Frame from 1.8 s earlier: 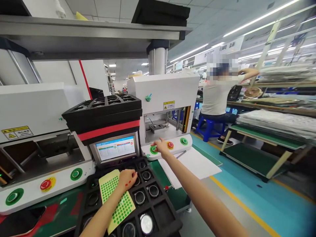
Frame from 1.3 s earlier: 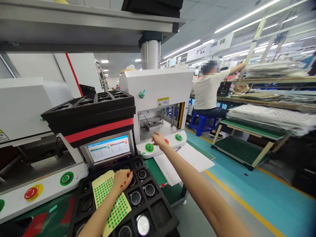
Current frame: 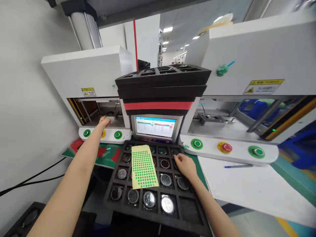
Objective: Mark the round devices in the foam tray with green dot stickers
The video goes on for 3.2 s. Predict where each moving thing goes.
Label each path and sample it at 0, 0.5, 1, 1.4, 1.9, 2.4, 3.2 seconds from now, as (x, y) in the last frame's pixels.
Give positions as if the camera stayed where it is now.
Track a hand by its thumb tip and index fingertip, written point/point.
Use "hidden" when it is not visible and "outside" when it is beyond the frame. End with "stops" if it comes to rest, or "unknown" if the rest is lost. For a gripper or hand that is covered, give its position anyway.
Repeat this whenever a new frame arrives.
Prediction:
left hand: (123, 121)/(119, 117) (193, 132)/(188, 130) (214, 171)/(214, 170) (124, 146)/(128, 146) (145, 137)/(150, 137) (145, 137)/(149, 138) (129, 165)/(129, 168)
right hand: (172, 157)/(176, 161) (172, 154)/(175, 155) (173, 153)/(176, 154) (173, 156)/(176, 161) (173, 156)/(177, 162) (173, 156)/(177, 161) (173, 155)/(176, 159)

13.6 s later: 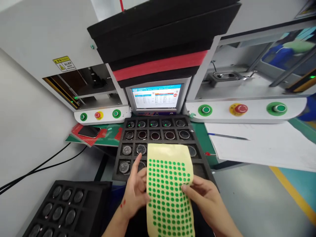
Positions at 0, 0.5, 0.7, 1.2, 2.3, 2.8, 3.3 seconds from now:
yellow sheet of green dot stickers: (169, 192) (158, 180) (159, 183) (156, 180) (144, 181) (142, 177) (143, 180)
left hand: (150, 191)/(144, 155) (155, 175)/(165, 165) (155, 181)/(164, 167) (157, 187)/(165, 172) (137, 176)/(145, 167) (134, 173)/(140, 164) (135, 176)/(143, 166)
right hand: (179, 185)/(171, 181) (177, 175)/(173, 171) (176, 175)/(172, 173) (175, 178)/(173, 181) (183, 123)/(185, 127) (176, 121)/(178, 124) (176, 121)/(177, 123)

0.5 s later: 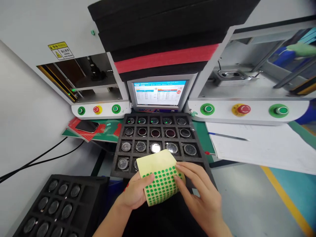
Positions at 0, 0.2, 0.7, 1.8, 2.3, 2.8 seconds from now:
yellow sheet of green dot stickers: (159, 178) (160, 182) (157, 178) (144, 179) (141, 175) (143, 178)
left hand: (157, 174)/(166, 163) (156, 180)/(165, 165) (158, 186)/(166, 171) (137, 174)/(145, 165) (134, 171)/(140, 162) (135, 174)/(142, 163)
right hand: (179, 174)/(175, 170) (178, 174)/(174, 172) (177, 177)/(174, 180) (185, 122)/(187, 126) (176, 119)/(179, 122) (176, 119)/(178, 121)

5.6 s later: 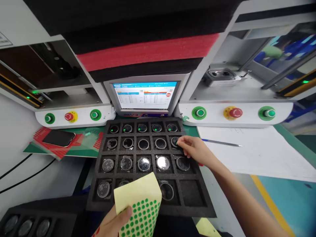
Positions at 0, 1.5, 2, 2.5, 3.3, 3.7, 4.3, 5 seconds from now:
yellow sheet of green dot stickers: hidden (134, 235) (121, 219) (126, 227) outside outside (120, 221) (117, 235)
green dot sticker: (177, 143) (175, 150) stops
right hand: (177, 141)/(179, 146) outside (162, 147)/(162, 151) (162, 151)/(163, 153) outside (142, 154)/(146, 156) (141, 154)/(144, 156) outside

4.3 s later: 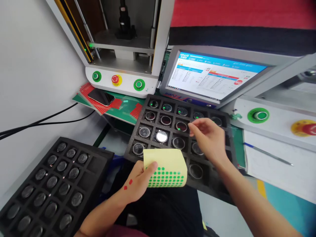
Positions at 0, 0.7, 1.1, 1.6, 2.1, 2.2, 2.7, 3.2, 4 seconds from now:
yellow sheet of green dot stickers: (165, 169) (165, 176) (163, 177) (169, 180) (157, 166) (156, 166) (156, 175) (160, 171) (165, 176)
left hand: (161, 161)/(170, 167) (167, 174)/(162, 197) (165, 173)/(149, 189) (163, 174)/(151, 189) (150, 156)/(143, 174) (150, 156)/(142, 174) (155, 165)/(149, 184) (165, 171)/(146, 180) (158, 166)/(144, 181)
right hand: (187, 127)/(190, 129) (174, 181)/(171, 184) (175, 181)/(170, 183) (167, 122)/(166, 124) (166, 122)/(167, 122) (165, 138)/(164, 139) (159, 174)/(157, 174) (165, 170)/(163, 174) (151, 113)/(153, 117)

